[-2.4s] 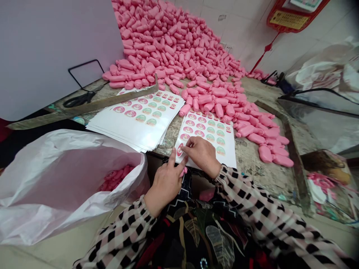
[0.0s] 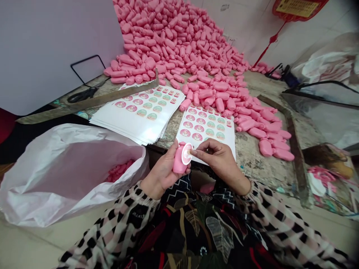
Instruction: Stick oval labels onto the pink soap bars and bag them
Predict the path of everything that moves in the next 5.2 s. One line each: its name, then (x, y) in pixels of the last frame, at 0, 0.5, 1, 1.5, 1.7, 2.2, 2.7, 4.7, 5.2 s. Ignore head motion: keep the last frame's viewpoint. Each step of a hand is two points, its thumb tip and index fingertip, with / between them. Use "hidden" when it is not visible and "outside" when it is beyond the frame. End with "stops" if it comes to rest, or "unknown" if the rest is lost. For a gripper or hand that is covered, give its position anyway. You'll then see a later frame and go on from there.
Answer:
pink soap bar: (181, 159) (183, 159) (182, 159) (183, 160) (188, 165) (171, 169) hidden hidden hidden
pink oval label: (187, 154) (184, 158) (183, 158) (186, 159) (189, 165) (168, 174) hidden hidden hidden
partly used sticker sheet: (206, 134) (206, 134) (206, 134) (206, 134) (206, 134) (206, 134) (205, 136) (141, 111) (139, 106)
small metal blade tool: hidden hidden hidden (194, 160) (203, 156) (210, 167) hidden hidden hidden
left hand: (178, 141)/(189, 147) (180, 140)/(193, 146) (179, 141)/(190, 145) (196, 162)/(195, 152) (201, 170)/(197, 161) (179, 161)/(177, 158) (140, 163)/(137, 150) (127, 123)/(127, 117) (132, 116)/(133, 115)
right hand: (193, 152)/(198, 154) (191, 157)/(196, 158) (190, 156)/(193, 157) (196, 160)/(197, 160) (196, 162)/(200, 156) (206, 170)/(207, 166) (220, 171)/(214, 158) (199, 149)/(197, 142) (223, 153)/(218, 154)

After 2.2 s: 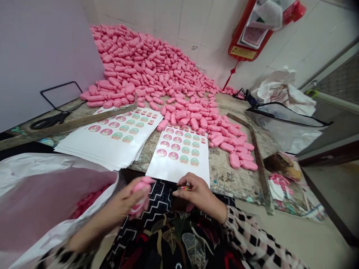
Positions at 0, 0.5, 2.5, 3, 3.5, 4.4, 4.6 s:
pink soap bar: (163, 125) (163, 125) (163, 125) (163, 125) (163, 125) (179, 181) (190, 189)
partly used sticker sheet: (181, 155) (179, 156) (116, 135) stops
left hand: (148, 187)/(150, 182) (107, 194)/(105, 179) (99, 149)/(100, 143) (104, 142)/(106, 140) (107, 160)/(110, 157) (179, 180)/(183, 172) (194, 193)/(192, 187)
right hand: (178, 192)/(180, 187) (195, 190)/(188, 176) (172, 169)/(171, 163) (194, 172)/(192, 172) (168, 126)/(168, 126) (187, 182)/(182, 172) (198, 185)/(195, 176)

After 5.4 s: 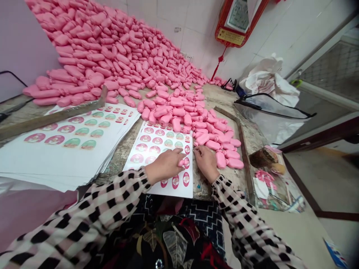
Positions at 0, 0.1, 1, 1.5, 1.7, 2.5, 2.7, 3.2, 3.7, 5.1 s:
pink soap bar: (181, 162) (184, 161) (186, 164) (186, 163) (186, 163) (186, 163) (186, 163) (171, 158) (173, 161) (174, 167)
pink oval label: (187, 149) (187, 149) (187, 149) (187, 149) (187, 149) (187, 150) (189, 149) (179, 160) (174, 162) (174, 167)
left hand: (183, 166)/(186, 161) (186, 165)/(189, 157) (187, 166)/(190, 158) (187, 167)/(191, 158) (187, 167)/(191, 158) (187, 167)/(191, 158) (187, 168)/(191, 158) (168, 139)/(176, 148) (170, 142)/(179, 151) (175, 148)/(179, 157)
right hand: (197, 150)/(194, 150) (196, 149)/(194, 150) (195, 150)/(192, 151) (194, 147)/(192, 147) (194, 146)/(192, 147) (191, 146)/(192, 148) (195, 145)/(195, 147) (184, 156)/(186, 157) (179, 158)/(181, 159) (176, 154)/(178, 156)

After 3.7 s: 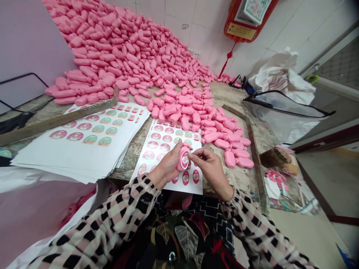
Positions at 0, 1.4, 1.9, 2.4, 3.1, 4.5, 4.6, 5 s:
pink soap bar: (211, 137) (211, 137) (211, 137) (195, 152) (187, 167) (191, 175) stops
left hand: (181, 139)/(191, 148) (187, 145)/(191, 154) unknown
right hand: (191, 155)/(192, 156) (189, 151)/(190, 153) (211, 144)/(207, 139) (196, 151)/(194, 147) (206, 158)/(204, 159) (203, 157)/(202, 159) stops

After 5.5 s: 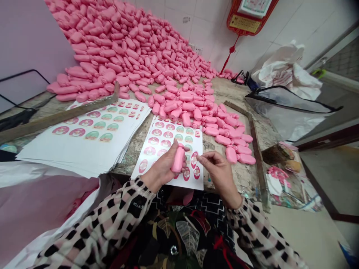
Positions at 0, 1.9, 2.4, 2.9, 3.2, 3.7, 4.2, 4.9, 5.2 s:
pink soap bar: (178, 159) (183, 169) hidden hidden hidden hidden hidden hidden hidden
pink soap bar: (231, 155) (231, 155) (230, 153) (222, 156) (179, 183) (192, 195) stops
pink oval label: (194, 160) (184, 170) hidden hidden hidden hidden hidden hidden hidden
small metal blade tool: hidden (194, 164) hidden hidden hidden (204, 170) stops
left hand: (179, 142)/(189, 152) (183, 149)/(190, 159) unknown
right hand: (200, 157)/(202, 159) (185, 164)/(194, 157) (223, 158)/(225, 153) (223, 160)/(225, 152) (192, 190)/(189, 181) (207, 171)/(205, 171) stops

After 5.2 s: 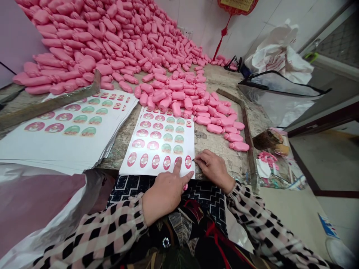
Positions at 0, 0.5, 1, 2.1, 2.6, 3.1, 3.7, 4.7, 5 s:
pink soap bar: (185, 186) (186, 187) (187, 185) (182, 185) (182, 185) (160, 174) stops
pink oval label: (188, 162) (188, 162) (188, 162) (186, 162) (189, 161) (177, 168) (168, 172) (168, 167) (164, 171)
small metal blade tool: (194, 160) (194, 160) (194, 160) hidden hidden hidden hidden (179, 164) (178, 170)
left hand: (183, 186)/(192, 172) (183, 186)/(192, 172) (184, 185)/(193, 171) (183, 183)/(193, 168) (183, 183)/(194, 168) (161, 147)/(178, 156) (161, 149)/(179, 156) (173, 154)/(173, 155) (169, 154)/(172, 156)
right hand: (197, 160)/(195, 161) (198, 160)/(195, 161) (197, 161)/(195, 161) (190, 158)/(193, 160) (195, 158)/(197, 161) (187, 162)/(191, 164) (175, 167)/(178, 169) (170, 172)/(179, 160) (167, 182)/(176, 168)

